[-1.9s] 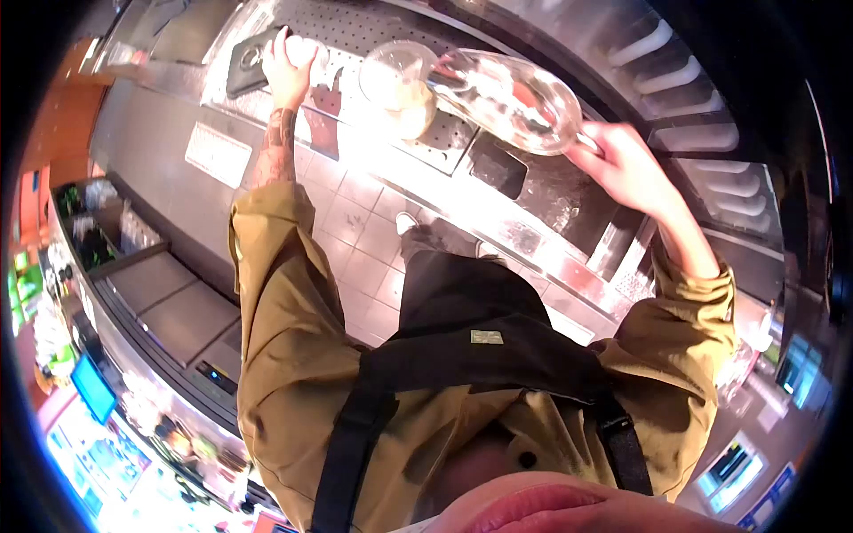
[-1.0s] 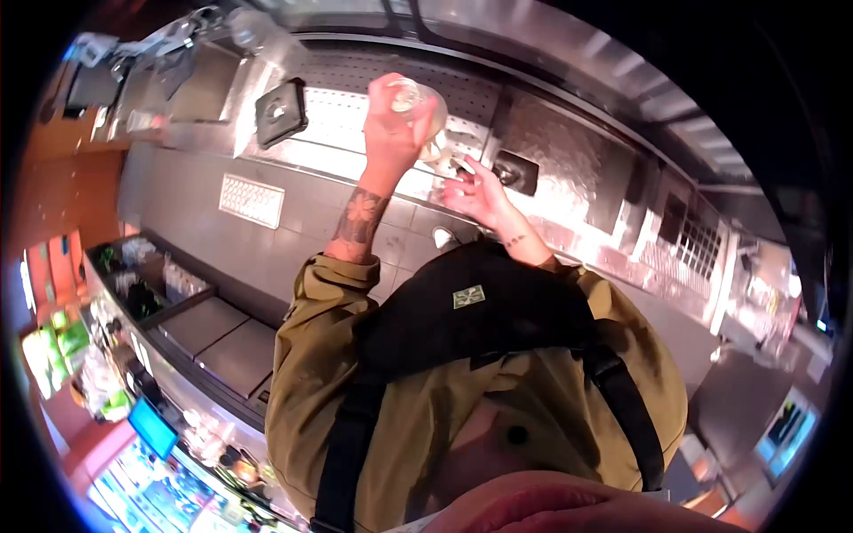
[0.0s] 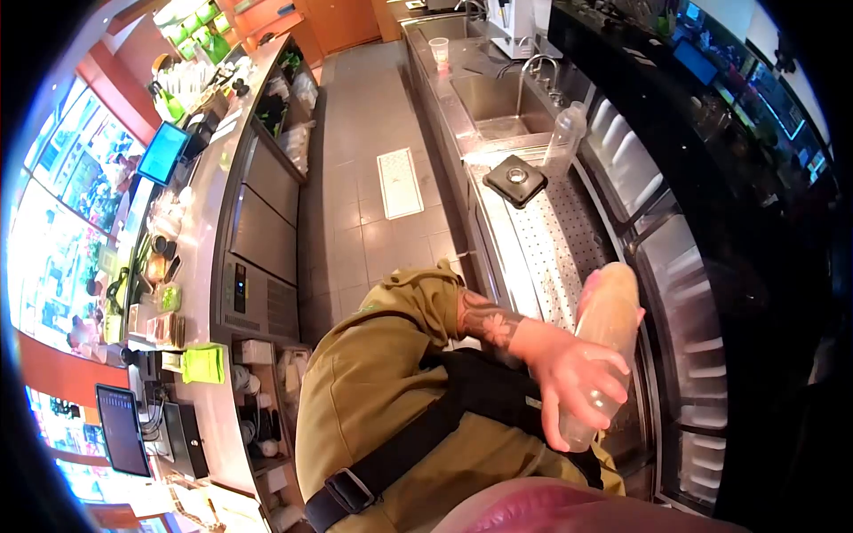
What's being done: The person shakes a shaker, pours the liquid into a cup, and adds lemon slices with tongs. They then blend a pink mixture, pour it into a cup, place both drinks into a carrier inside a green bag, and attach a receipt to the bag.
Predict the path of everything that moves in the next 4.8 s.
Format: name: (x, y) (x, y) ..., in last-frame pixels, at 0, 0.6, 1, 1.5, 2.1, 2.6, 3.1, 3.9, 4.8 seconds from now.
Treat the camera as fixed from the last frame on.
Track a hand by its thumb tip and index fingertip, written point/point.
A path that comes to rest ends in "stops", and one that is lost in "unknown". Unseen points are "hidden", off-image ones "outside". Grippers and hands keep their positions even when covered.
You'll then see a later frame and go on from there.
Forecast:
clear shaker body: (608, 320) (614, 272) (615, 324) (616, 341) (613, 330) (578, 319) (586, 331) (594, 285) (609, 261)
clear domed shaker lid: (589, 404) (618, 346) (553, 431) (546, 434) (564, 391) (492, 348) (503, 368) (599, 232) hidden
left hand: (659, 343)/(669, 317) (597, 432)/(614, 422) (575, 445)/(591, 445) (568, 441)/(582, 443) (566, 426)/(574, 423) (547, 351)/(572, 334) (520, 382)/(546, 388) (609, 274)/(620, 224) (618, 423)/(626, 407)
right hand: (637, 286)/(611, 267) (648, 300)/(619, 275) (650, 299)/(624, 270) (649, 324)/(638, 301) (633, 323)/(610, 297) (628, 324)/(608, 298) (616, 325)/(604, 306) (584, 350)/(562, 339) outside

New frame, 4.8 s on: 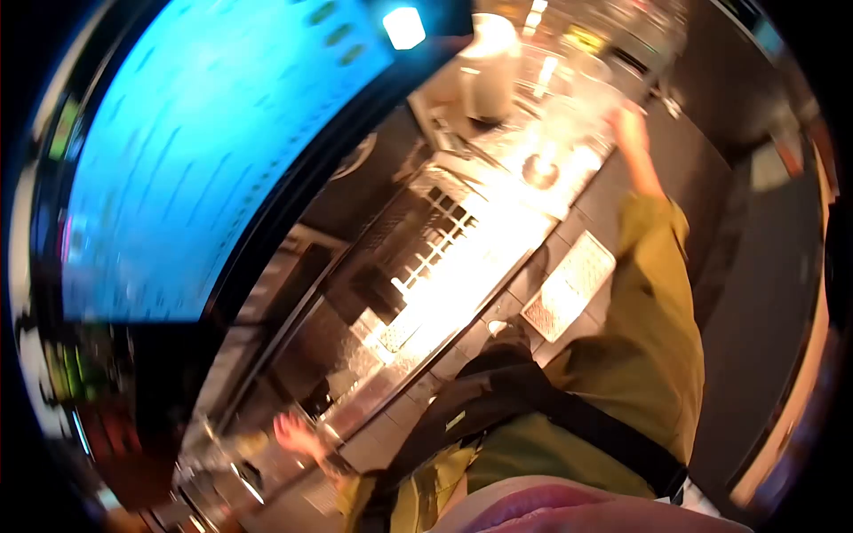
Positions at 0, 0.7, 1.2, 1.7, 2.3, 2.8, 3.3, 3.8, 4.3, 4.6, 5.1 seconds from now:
clear shaker body: (213, 454) (213, 454) (213, 454) (229, 478) (228, 486) (222, 493) stops
clear domed shaker lid: hidden hidden (221, 445) (243, 453) (233, 469) (244, 454) (240, 456) (240, 456) stops
small clear plastic cup: (596, 109) (328, 439) (252, 474) hidden hidden hidden hidden (259, 473) stops
left hand: (284, 423)/(275, 416) (356, 451)/(319, 439) (264, 479)/(246, 469) (233, 472)/(223, 467) (211, 491)/(210, 484) (224, 486)/(225, 465) (223, 488)/(221, 469) (222, 487)/(219, 469) (223, 487)/(219, 471) (222, 486)/(218, 471) (220, 490)/(213, 479)
right hand: (611, 116)/(613, 113) (359, 448)/(325, 430) (257, 460)/(233, 431) (259, 471)/(242, 460) (257, 481)/(239, 455) (246, 475)/(223, 467) stops

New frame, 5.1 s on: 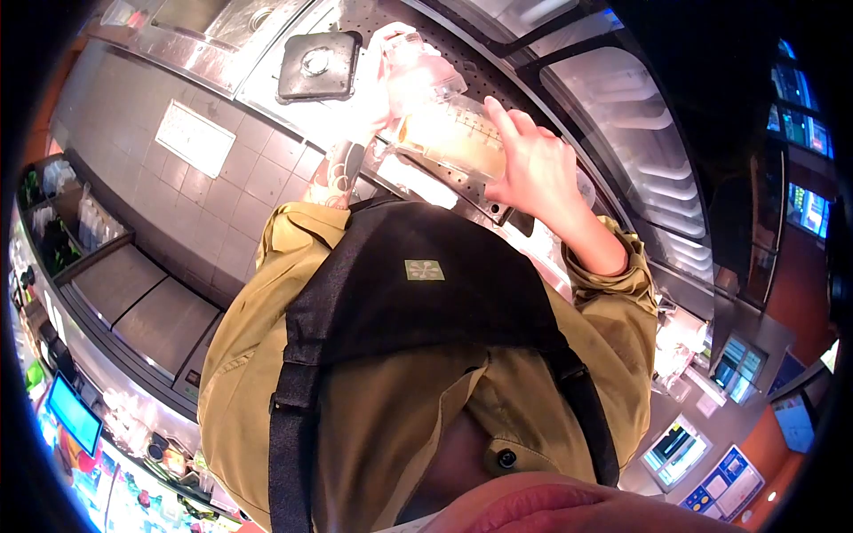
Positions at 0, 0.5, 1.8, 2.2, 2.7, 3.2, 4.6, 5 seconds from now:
clear shaker body: (454, 133) (450, 132) (512, 78) outside (242, 10) hidden hidden hidden
clear domed shaker lid: (420, 71) (419, 70) (306, 52) hidden (227, 1) hidden hidden hidden
small clear plastic cup: (405, 137) (405, 137) (405, 137) (405, 137) (421, 136) (190, 128) (73, 359) (74, 360)
left hand: (357, 44)/(407, 31) (368, 43)/(403, 31) (461, 156)/outside unknown
right hand: (505, 182)/(494, 104) (507, 184)/(498, 106) (431, 184)/(483, 76) (453, 170)/(529, 81) (414, 151)/(424, 93) (161, 167)/(123, 120) (63, 361)/(60, 377) (84, 224)/(82, 217)

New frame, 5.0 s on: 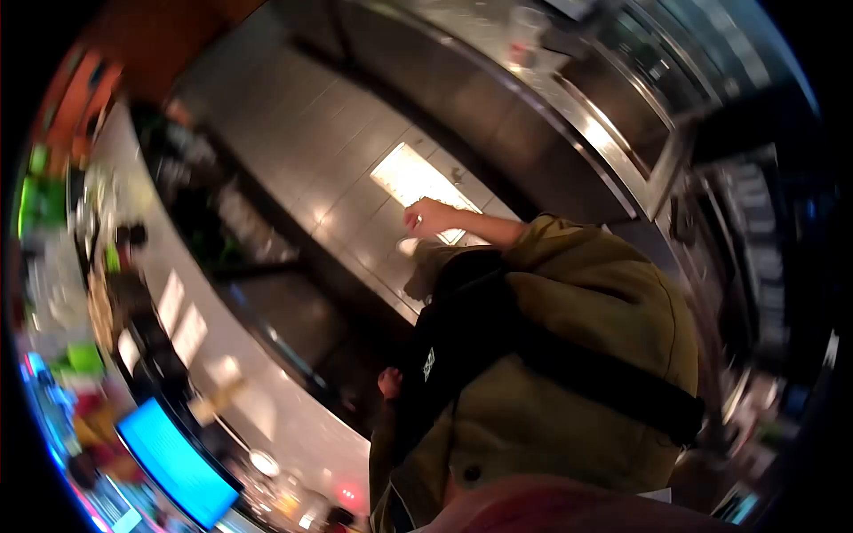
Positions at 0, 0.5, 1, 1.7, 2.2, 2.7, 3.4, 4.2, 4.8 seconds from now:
clear shaker body: (702, 183) (702, 183) (689, 169) (665, 147) (630, 72) (691, 207) (736, 376) (760, 383) (765, 379)
clear domed shaker lid: (724, 174) (724, 174) (724, 174) (719, 157) (691, 186) hidden hidden hidden hidden
left hand: (392, 363)/(392, 362) (469, 180)/(467, 186) (536, 107)/(529, 109) (660, 106)/(658, 134) (602, 59)/(625, 86) (695, 181)/(684, 188) (738, 376)/(742, 368) (763, 386)/(766, 374) (761, 383)/(768, 370)
right hand: (416, 235)/(406, 224) (605, 26)/(613, 26) (709, 45)/(720, 50) (701, 134)/(720, 143) (679, 169)/(685, 201) (599, 301)/(594, 306) (688, 401)/(687, 400) (786, 415)/(791, 416) (758, 417)/(762, 415)

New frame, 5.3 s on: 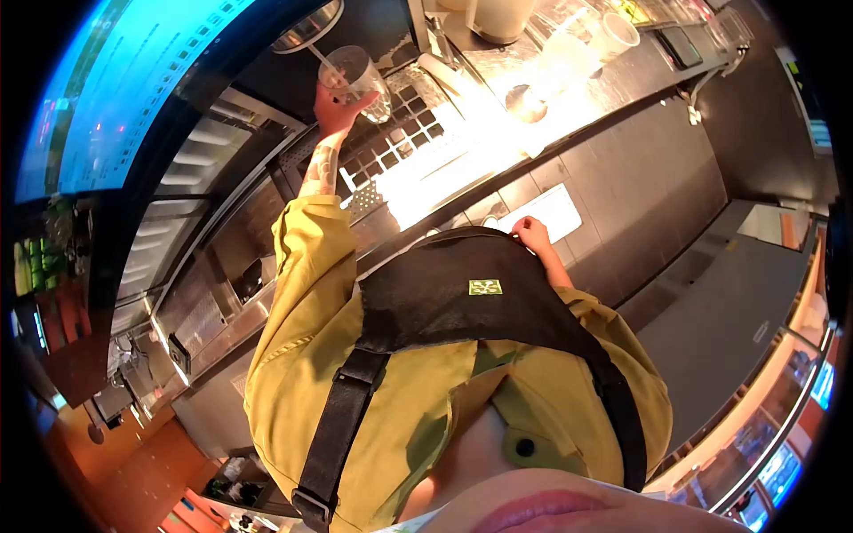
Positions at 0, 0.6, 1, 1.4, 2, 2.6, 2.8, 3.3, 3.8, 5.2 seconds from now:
clear shaker body: (356, 84) (356, 80) (384, 73) (384, 73) (384, 73) (384, 73) (384, 73) (384, 73) hidden hidden
tall frosted cup with order label: (564, 60) (564, 60) (583, 67) (601, 75) (664, 102) (652, 126) (653, 111) (674, 119) (652, 117) (656, 34)
tall frosted branded cup: hidden hidden hidden hidden (541, 28) (520, 30) (530, 24) (547, 34) (526, 27) (554, 71)
left hand: (376, 94)/(341, 72) (382, 96)/(336, 76) (490, 146)/(476, 128) (578, 18)/(564, 7) outside outside outside outside outside (681, 41)/(653, 18)
right hand: (515, 228)/(516, 227) (540, 254)/(539, 257) (568, 163)/(580, 157) (610, 86)/(597, 65) (681, 128)/(661, 99) (688, 130)/(666, 99) (690, 130)/(667, 97) (698, 140)/(673, 103) (672, 118)/(640, 77) outside

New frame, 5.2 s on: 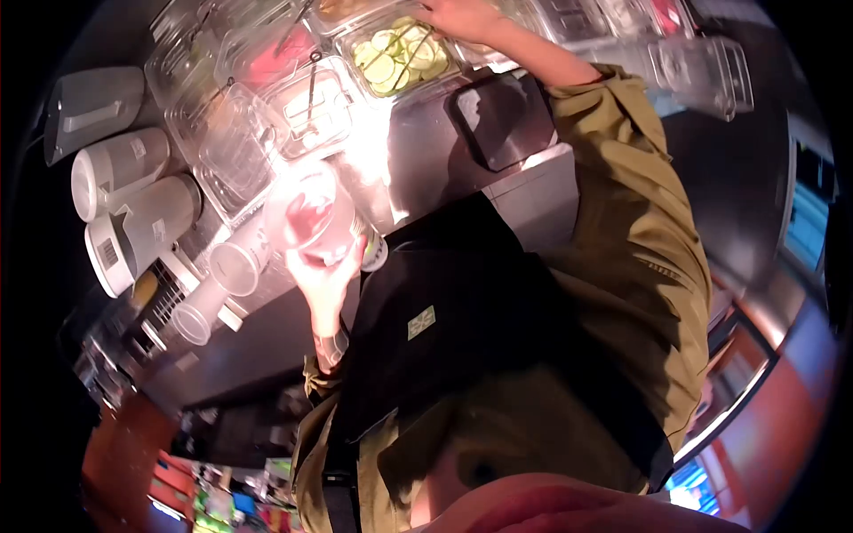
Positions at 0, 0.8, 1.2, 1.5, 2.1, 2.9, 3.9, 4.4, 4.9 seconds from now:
tall frosted cup with order label: (320, 220) (359, 142) (306, 98) (308, 99) (333, 95) (319, 218) hidden hidden (265, 78)
metal tongs: hidden (420, 37) outside outside (469, 40) (383, 122) hidden hidden hidden
green citrus slice: hidden hidden (326, 98) (328, 104) (350, 106) (339, 222) hidden hidden (281, 86)
clear square container lid: hidden (481, 12) (481, 12) (481, 12) (481, 4) (385, 156) hidden hidden hidden
left hand: (363, 239)/(304, 199) (385, 148)/(339, 127) (350, 108)/(283, 84) (349, 110)/(294, 90) (374, 113)/(313, 82) (362, 223)/(293, 200) unknown
right hand: (430, 13)/outside (460, 43)/(467, 51) outside outside (511, 33)/(496, 21) (401, 152)/(412, 133) unknown

